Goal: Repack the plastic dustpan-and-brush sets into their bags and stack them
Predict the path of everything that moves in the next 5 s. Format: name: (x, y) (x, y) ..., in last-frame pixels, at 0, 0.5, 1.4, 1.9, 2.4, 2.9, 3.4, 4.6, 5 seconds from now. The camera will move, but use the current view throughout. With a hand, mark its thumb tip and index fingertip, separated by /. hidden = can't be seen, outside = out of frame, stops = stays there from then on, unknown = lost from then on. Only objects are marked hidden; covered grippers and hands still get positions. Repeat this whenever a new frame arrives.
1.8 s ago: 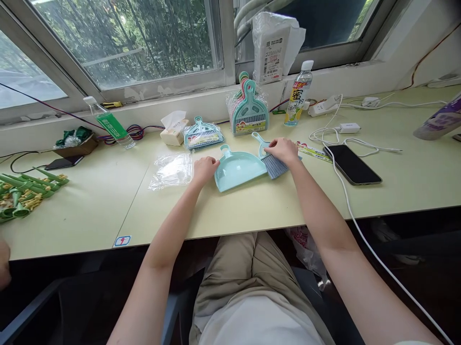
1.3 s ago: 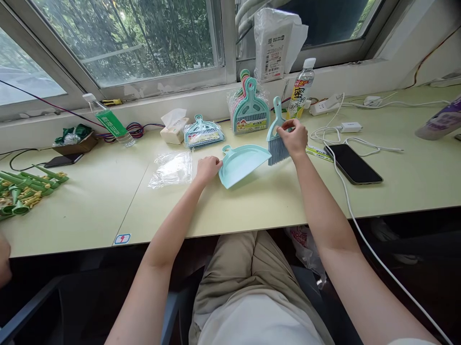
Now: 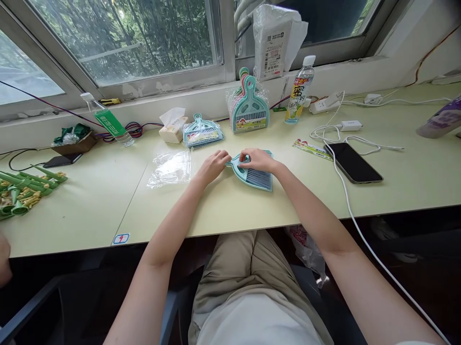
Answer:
mint green dustpan: (251, 170) (253, 168) (244, 163) (240, 151) (232, 149) (230, 150) (230, 150) (229, 146) (226, 142)
mint hand brush with blue bristles: (250, 170) (252, 168) (243, 162) (240, 150) (232, 147) (231, 147) (230, 148) (228, 143) (225, 140)
yellow printed label card: (311, 149) (311, 149) (311, 149) (311, 149) (291, 144) (284, 147) (280, 146) (241, 150) (236, 146)
left hand: (223, 163)/(230, 162) (224, 163)/(230, 164) (224, 151)/(223, 138) (230, 153)/(229, 150) (222, 150)/(221, 148) (220, 150)/(219, 148) (219, 150)/(219, 148) (223, 154)/(220, 148) (220, 151)/(217, 144)
right hand: (239, 166)/(241, 164) (240, 165)/(242, 163) (239, 154)/(241, 152) (266, 132)/(264, 132) (267, 148)/(267, 139) (258, 149)/(257, 150) (257, 150)/(254, 150) (230, 153)/(227, 152) (238, 148)/(241, 140)

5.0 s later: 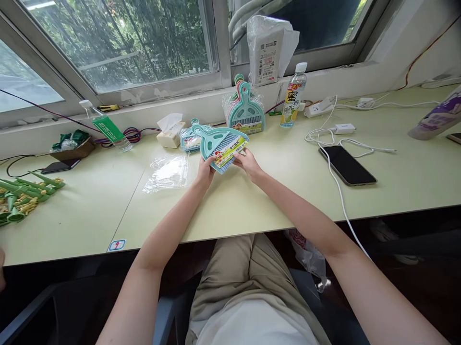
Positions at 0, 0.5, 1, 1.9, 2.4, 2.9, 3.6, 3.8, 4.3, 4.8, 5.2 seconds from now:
mint green dustpan: (223, 147) (225, 148) (225, 147) (227, 147) (231, 145) (230, 147) (233, 143) (233, 143) (228, 154) stops
mint hand brush with blue bristles: (221, 145) (224, 146) (223, 145) (225, 145) (229, 143) (229, 145) (230, 141) (231, 141) (226, 153) stops
yellow printed label card: (230, 151) (232, 153) (233, 152) (234, 154) (236, 150) (236, 152) (238, 147) (241, 147) (234, 155) stops
clear plastic bag: (166, 172) (166, 172) (166, 172) (166, 172) (166, 172) (167, 174) (186, 160) (187, 153) (179, 150) (180, 148) (187, 138)
left hand: (217, 156)/(213, 148) (220, 158)/(216, 149) (220, 158)/(216, 150) (221, 159)/(217, 151) (210, 148)/(206, 143) (191, 169)/(185, 162) (202, 157)/(209, 153) (201, 162)/(205, 147) (192, 160)/(200, 153) (195, 158)/(202, 145) (202, 156)/(212, 145)
right hand: (235, 152)/(237, 145) (235, 153)/(238, 150) (234, 152)/(238, 148) (234, 154)/(234, 154) (235, 151)/(237, 150) (237, 153)/(237, 152) (239, 149)/(240, 148) (241, 148)/(242, 147) (237, 155)/(236, 154) stops

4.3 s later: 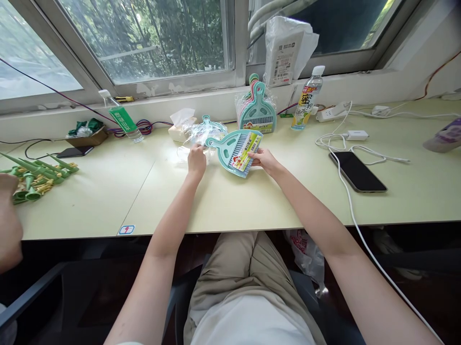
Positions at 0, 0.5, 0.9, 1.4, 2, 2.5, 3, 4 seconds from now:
mint green dustpan: (238, 151) (237, 152) (238, 151) (238, 150) (239, 143) (238, 143) (238, 142) (241, 139)
mint hand brush with blue bristles: (236, 150) (235, 151) (236, 150) (237, 149) (238, 142) (237, 141) (237, 140) (240, 138)
clear plastic bag: (192, 144) (193, 142) (201, 132) (203, 135) (208, 125) (213, 125) (225, 127) (234, 132)
left hand: (202, 155)/(210, 148) (205, 152)/(213, 141) (213, 151)/(223, 141) (215, 151)/(225, 148) (200, 138)/(185, 129) (211, 140)/(213, 136) (224, 146)/(226, 147) (238, 153)/(237, 148)

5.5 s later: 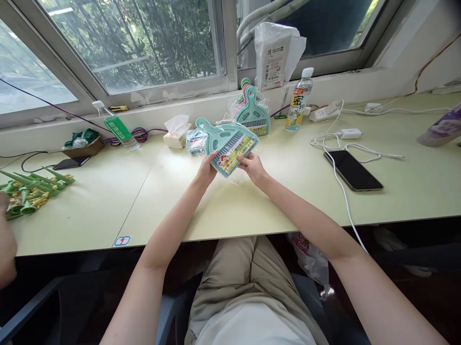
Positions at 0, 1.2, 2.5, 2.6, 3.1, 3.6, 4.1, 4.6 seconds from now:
mint green dustpan: (230, 147) (237, 140) (215, 154) (217, 152) (236, 142) (234, 143) (216, 139) (225, 146)
mint hand brush with blue bristles: (229, 145) (235, 138) (214, 152) (216, 150) (235, 140) (233, 141) (215, 137) (224, 144)
yellow printed label card: (236, 155) (242, 150) (225, 162) (227, 159) (241, 152) (240, 153) (220, 148) (230, 153)
clear plastic bag: (229, 145) (236, 140) (214, 153) (216, 151) (236, 143) (234, 144) (216, 142) (226, 148)
left hand: (219, 149)/(221, 146) (227, 152)/(229, 149) (220, 153)/(227, 148) (223, 155)/(230, 148) (228, 153)/(224, 147) (230, 157)/(223, 150) (210, 152)/(202, 142) (218, 158)/(217, 152)
right hand: (234, 154)/(237, 153) (240, 148)/(242, 147) (224, 161)/(225, 161) (225, 160)/(226, 159) (239, 152)/(242, 150) (239, 154)/(240, 151) (256, 150)/(249, 139) (251, 142)/(251, 145)

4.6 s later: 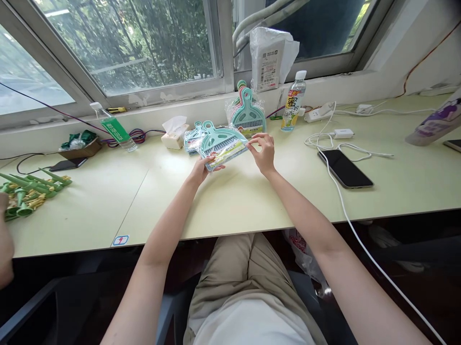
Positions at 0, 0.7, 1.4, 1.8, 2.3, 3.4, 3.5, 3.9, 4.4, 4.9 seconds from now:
mint green dustpan: (223, 147) (230, 146) (230, 147) (232, 147) (226, 145) (204, 141) (201, 139) (196, 136) stops
mint hand brush with blue bristles: (221, 145) (229, 144) (229, 145) (232, 145) (226, 144) (204, 140) (201, 138) (196, 135) stops
yellow printed label card: (227, 153) (233, 155) (234, 157) (235, 156) (229, 157) (203, 150) (200, 148) (195, 143) stops
clear plastic bag: (223, 149) (230, 148) (230, 149) (232, 149) (226, 147) (203, 143) (200, 141) (194, 138) stops
left hand: (215, 158)/(214, 152) (225, 166)/(224, 157) (226, 171)/(224, 157) (218, 151)/(217, 145) unknown
right hand: (247, 142)/(248, 145) (250, 142)/(253, 145) (247, 147)/(249, 139) (249, 147)/(249, 144) (243, 147)/(248, 147) (214, 147)/(223, 141) (210, 144)/(217, 138) (209, 140)/(214, 133) (210, 141)/(217, 135) (257, 129)/(263, 126)

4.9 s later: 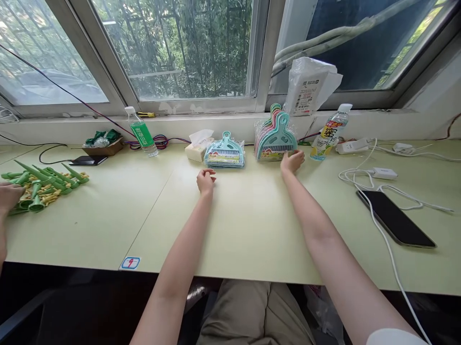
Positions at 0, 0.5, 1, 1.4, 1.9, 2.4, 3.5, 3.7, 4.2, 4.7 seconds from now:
mint green dustpan: (277, 143) (277, 143) (277, 143) (259, 170) (256, 176) (253, 173) (280, 169) (271, 173) (262, 183) (267, 190)
mint hand brush with blue bristles: (277, 142) (277, 142) (277, 142) (258, 169) (255, 174) (253, 171) (278, 167) (269, 172) (261, 181) (266, 188)
yellow printed label card: (275, 154) (275, 154) (275, 154) (262, 180) (259, 187) (261, 188) (294, 181) (291, 185) (308, 175) (382, 195)
clear plastic bag: (277, 145) (277, 145) (277, 145) (260, 172) (257, 179) (255, 176) (216, 169) (219, 169) (218, 176) (218, 176)
left hand: (209, 175)/(212, 171) (210, 175)/(213, 171) (211, 175)/(214, 172) (242, 173)/(240, 168) (248, 175)/(246, 173) (240, 170)/(242, 169) (193, 168)/(191, 164) (208, 163)/(200, 152) (251, 177)/(251, 178) (257, 180)/(257, 180)
right hand: (288, 153)/(294, 151) (292, 156)/(297, 155) (290, 159)/(290, 160) (281, 172)/(280, 175) (263, 193)/(262, 197) (271, 184)/(267, 184) (294, 175)/(300, 170) (289, 176)/(292, 171) (315, 169)/(303, 173) (301, 171)/(291, 175)

